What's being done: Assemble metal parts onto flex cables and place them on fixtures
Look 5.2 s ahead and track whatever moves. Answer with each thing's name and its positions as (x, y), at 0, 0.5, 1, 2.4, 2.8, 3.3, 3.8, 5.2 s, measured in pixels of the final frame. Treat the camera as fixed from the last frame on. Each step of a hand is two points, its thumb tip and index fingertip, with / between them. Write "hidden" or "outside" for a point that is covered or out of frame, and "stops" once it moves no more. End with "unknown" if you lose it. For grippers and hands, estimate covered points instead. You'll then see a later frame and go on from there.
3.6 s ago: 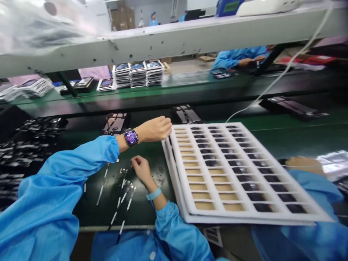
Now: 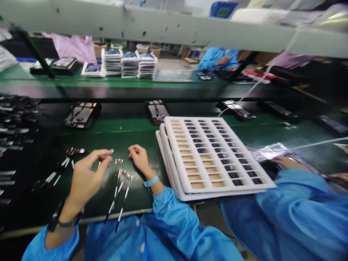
black and white flex cable: (118, 178) (118, 178) (118, 178) (118, 178) (120, 176) (112, 171) (111, 165) (122, 175)
black and white flex cable with metal part: (98, 174) (98, 174) (99, 158) (87, 169) stops
handful of small black metal parts: hidden hidden hidden (219, 145) (141, 169) (132, 158) (131, 156) (127, 158)
left hand: (111, 159)/(111, 157) (73, 188)/(77, 181) (106, 177)/(109, 167) (118, 174)/(121, 166) (119, 166)/(120, 160) (113, 155)/(110, 153) (112, 149)/(110, 147) (124, 157)/(123, 156)
right hand: (130, 149)/(129, 152) (139, 152)/(138, 152) (203, 152)/(198, 151) (212, 152)/(218, 148) (139, 174)/(144, 168) (129, 162)/(132, 155) (126, 154)/(128, 156) (122, 160)/(126, 161)

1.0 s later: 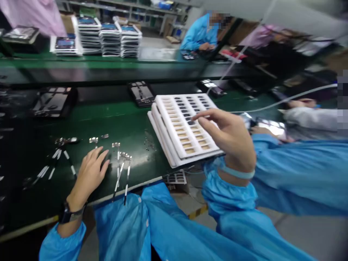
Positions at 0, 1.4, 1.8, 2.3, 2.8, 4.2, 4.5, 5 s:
black and white flex cable: (118, 161) (118, 161) (119, 158) (111, 153) (109, 147) (120, 158) (120, 160) (119, 163)
black and white flex cable with metal part: (95, 144) (83, 156) stops
handful of small black metal parts: hidden (206, 115) (140, 146) (129, 139) (127, 137) (123, 140) stops
left hand: (105, 160)/(106, 152) (116, 156)/(118, 150) (115, 149)/(116, 144) (109, 139)/(105, 137) (109, 131)/(105, 130) (120, 140)/(119, 140) stops
right hand: (197, 119)/(192, 119) (200, 123)/(205, 118) (139, 150)/(143, 145) (127, 142)/(128, 136) (122, 136)/(124, 138) (119, 142)/(122, 144) stops

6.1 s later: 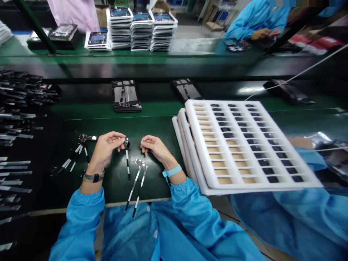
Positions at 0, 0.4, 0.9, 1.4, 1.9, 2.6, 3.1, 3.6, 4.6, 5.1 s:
black and white flex cable: (127, 158) (130, 106) (187, 88) (172, 92) stops
black and white flex cable: (133, 186) (133, 186) (133, 186) (133, 186) (133, 186) (133, 186) (138, 182) (141, 171) (136, 168) (134, 172)
handful of small black metal parts: (145, 145) (146, 142) (146, 140) (146, 139) (150, 140) (147, 141) (145, 142) (144, 145) (146, 148) (147, 150)
left hand: (127, 140)/(125, 138) (142, 93)/(142, 91) (194, 82)/(197, 84) (177, 88)/(177, 89) (128, 159)/(126, 154) (132, 167)/(134, 159) (136, 162)/(137, 160) (137, 152)/(134, 152) (138, 151)/(138, 148) (138, 155)/(137, 152)
right hand: (140, 143)/(143, 142) (140, 139)/(143, 139) (142, 134)/(145, 137) (144, 134)/(145, 135) (147, 133)/(149, 134) (143, 139)/(144, 138) (141, 139)/(143, 140) (140, 142)/(142, 143) (137, 151)/(139, 152) (137, 156)/(139, 157)

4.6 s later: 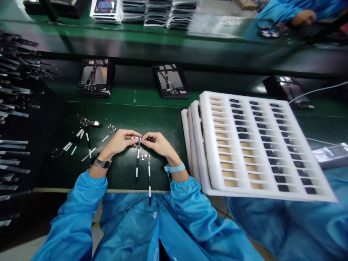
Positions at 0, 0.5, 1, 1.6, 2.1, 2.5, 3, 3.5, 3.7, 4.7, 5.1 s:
black and white flex cable: (138, 159) (134, 163) (134, 163) (135, 164) (131, 159) (124, 154) (123, 161) stops
black and white flex cable: (150, 178) (150, 178) (150, 178) (150, 178) (150, 178) (150, 178) (148, 177) (145, 164) (142, 159) stops
left hand: (140, 142)/(140, 138) (140, 146)/(140, 143) (141, 146)/(138, 143) (142, 147)/(139, 144) (136, 140)/(134, 138) (137, 141)/(137, 140) (146, 159)/(146, 157) (141, 146)/(141, 142) (139, 141)/(138, 137) stops
right hand: (140, 142)/(141, 143) (139, 147)/(141, 148) (139, 147)/(142, 148) (139, 148)/(143, 148) (141, 143)/(142, 140) (147, 134)/(148, 133) (147, 134)/(147, 135) (145, 137)/(146, 138) (143, 138)/(144, 139) (141, 142)/(141, 143) (140, 142)/(141, 143)

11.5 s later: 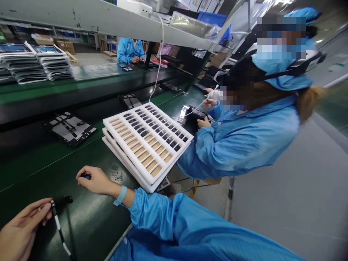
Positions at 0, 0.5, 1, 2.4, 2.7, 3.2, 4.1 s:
black and white flex cable: hidden (71, 228) (77, 222) (121, 112) (120, 111) (120, 111) hidden
handful of small black metal parts: (86, 176) (87, 176) (85, 184) (78, 190) (80, 188) (79, 197) (86, 194)
right hand: (78, 180)/(77, 180) (78, 181)/(79, 177) (78, 185)/(80, 183) (69, 191)/(68, 188) (73, 193)/(70, 195) (73, 200)/(77, 194) (78, 202)/(82, 195)

